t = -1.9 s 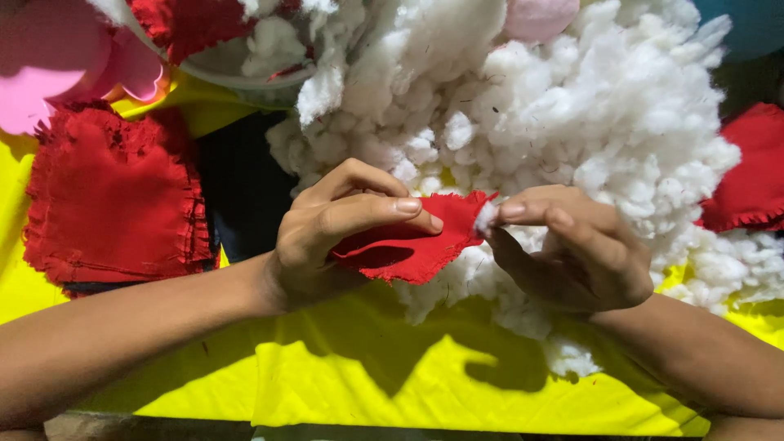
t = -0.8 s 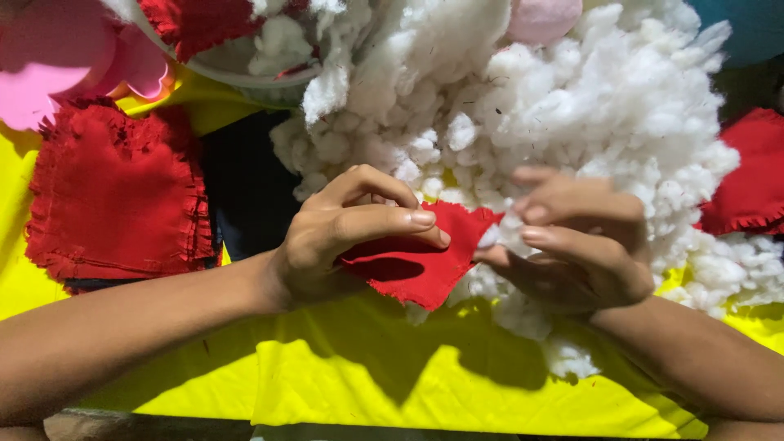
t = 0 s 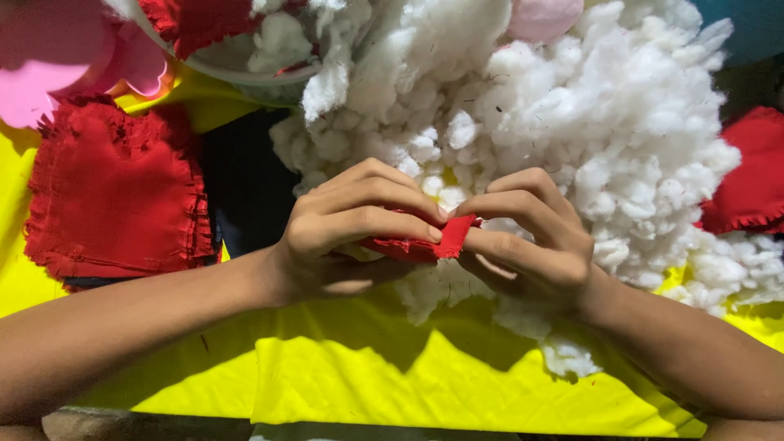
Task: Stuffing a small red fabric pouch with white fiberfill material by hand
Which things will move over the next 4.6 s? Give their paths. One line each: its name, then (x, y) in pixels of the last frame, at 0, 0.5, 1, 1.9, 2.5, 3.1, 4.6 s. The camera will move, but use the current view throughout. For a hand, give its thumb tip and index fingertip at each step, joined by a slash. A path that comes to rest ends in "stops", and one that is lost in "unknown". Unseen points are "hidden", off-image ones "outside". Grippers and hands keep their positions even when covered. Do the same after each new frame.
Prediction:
small red fabric pouch: (419, 243) (417, 240) (419, 266) (414, 223) (358, 141) (365, 162) (416, 213)
left hand: (423, 266)/(435, 230) (416, 263)/(437, 222) (407, 291)/(451, 249) (409, 235)/(409, 196) (363, 194)/(323, 144) (431, 238)/(332, 151) (414, 229)/(383, 164)
right hand: (450, 248)/(451, 230) (471, 282)/(466, 234) (455, 256)/(462, 228) (434, 270)/(430, 235) (414, 253)/(408, 211) (491, 228)/(498, 226) (546, 247)/(565, 249)

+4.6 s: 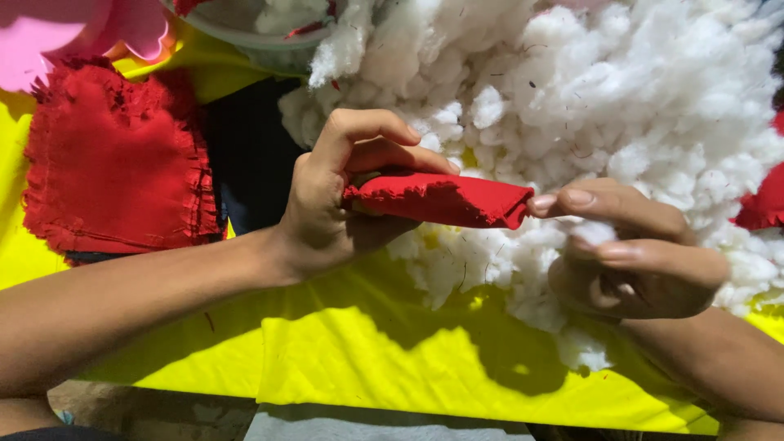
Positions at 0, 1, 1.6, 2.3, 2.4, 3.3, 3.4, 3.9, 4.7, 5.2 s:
small red fabric pouch: (436, 200) (437, 198) (439, 201) (439, 193) (437, 191) (435, 188) (433, 179) (373, 103) (400, 136) (391, 141)
white fiberfill tuft: hidden hidden hidden hidden hidden hidden hidden (436, 212) (533, 209) (465, 218)
left hand: (433, 216)/(403, 145) (426, 239)/(418, 163) (434, 238)/(423, 172) (437, 235)/(417, 161) (437, 232)/(416, 160) (443, 233)/(412, 154) (437, 225)/(412, 141) (416, 201)/(371, 130) (428, 240)/(434, 206) (420, 205)/(423, 185)
right hand: (573, 240)/(597, 244) (518, 225)/(537, 206) (468, 263)/(476, 232) (473, 247)/(493, 224) (491, 240)/(518, 222) (465, 236)/(485, 225) (469, 232)/(490, 217) (445, 233)/(444, 206) (559, 219)/(557, 211) (503, 229)/(505, 212)

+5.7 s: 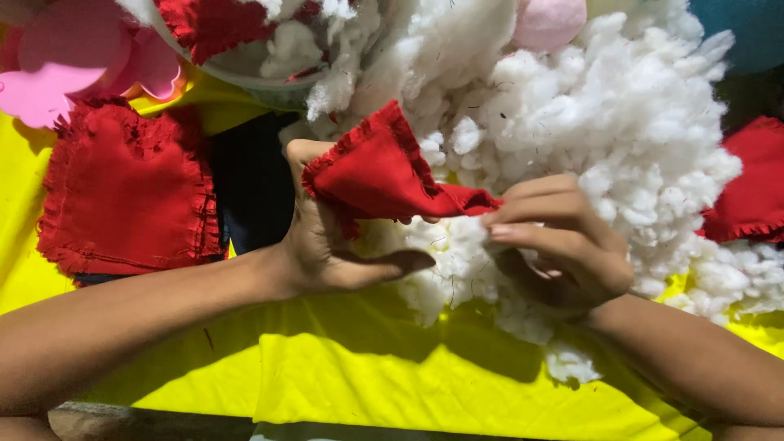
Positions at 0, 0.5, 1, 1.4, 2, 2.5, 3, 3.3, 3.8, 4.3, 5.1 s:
small red fabric pouch: (382, 174) (411, 184) (418, 200) (418, 201) (421, 208) (418, 224) (416, 230) (418, 236) (419, 226) (414, 211) (426, 228)
white fiberfill tuft: (481, 230) (521, 224) (502, 221) (496, 212) hidden hidden (497, 247) hidden hidden hidden hidden
left hand: (424, 260)/(345, 164) (422, 210)/(364, 164) (414, 217)/(364, 176) (418, 223)/(385, 179) (417, 233)/(404, 182) (431, 254)/(414, 203) (427, 255)/(412, 208) (429, 262)/(421, 215) (424, 258)/(423, 216) (427, 246)/(405, 230) (427, 252)/(428, 220)
right hand: (498, 244)/(498, 228) (517, 234)/(541, 239) (502, 225)/(519, 225) (473, 240)/(496, 214) (490, 236)/(486, 217) (505, 261)/(497, 233) (510, 276)/(506, 243) (477, 295)/(477, 246) (468, 285)/(489, 251) (467, 275)/(485, 222) (438, 257)/(472, 244)

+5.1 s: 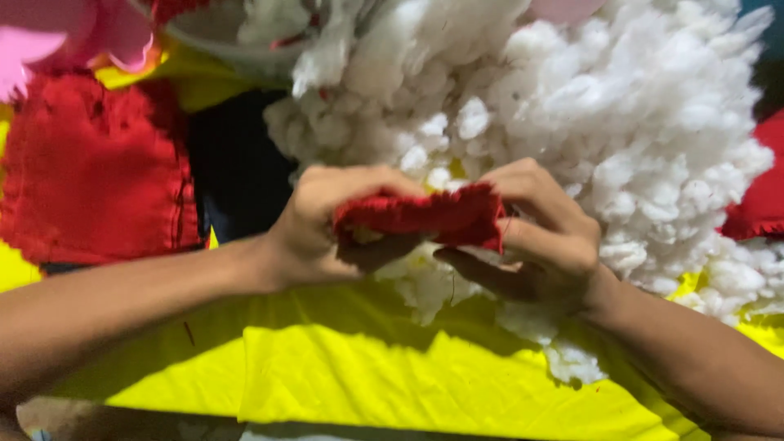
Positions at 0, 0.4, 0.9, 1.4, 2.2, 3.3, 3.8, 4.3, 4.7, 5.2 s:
small red fabric pouch: (426, 214) (420, 211) (379, 138) (390, 168) (409, 212) (415, 207) (422, 204) (407, 185) (417, 197) (399, 165)
left hand: (427, 241)/(429, 205) (422, 233)/(426, 193) (373, 171)/(386, 138) (421, 222)/(391, 158) (427, 245)/(412, 183) (427, 240)/(411, 186) (429, 238)/(428, 189) (415, 226)/(397, 173) (416, 235)/(416, 172) (411, 203)/(393, 162)
right hand: (439, 247)/(477, 233) (441, 238)/(469, 223) (423, 251)/(430, 230) (459, 235)/(471, 220) (531, 257)/(587, 248) (461, 264)/(477, 222) (460, 256)/(467, 220) (462, 226)/(475, 203) (467, 241)/(487, 189) (525, 210)/(543, 194)

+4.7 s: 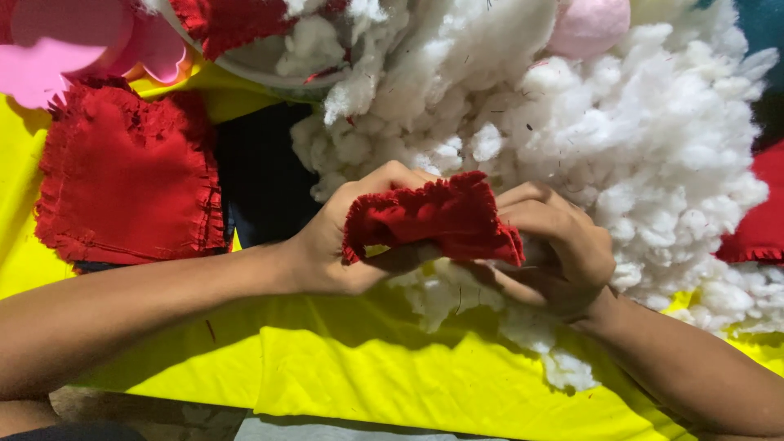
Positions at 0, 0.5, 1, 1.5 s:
small red fabric pouch: (431, 220) (417, 192) (428, 233) (435, 224)
left hand: (429, 256)/(432, 199) (426, 227)/(411, 188) (438, 252)/(433, 216) (423, 258)/(428, 225)
right hand: (475, 263)/(496, 218) (531, 239)/(548, 227) (512, 261)/(506, 240) (489, 259)/(502, 244)

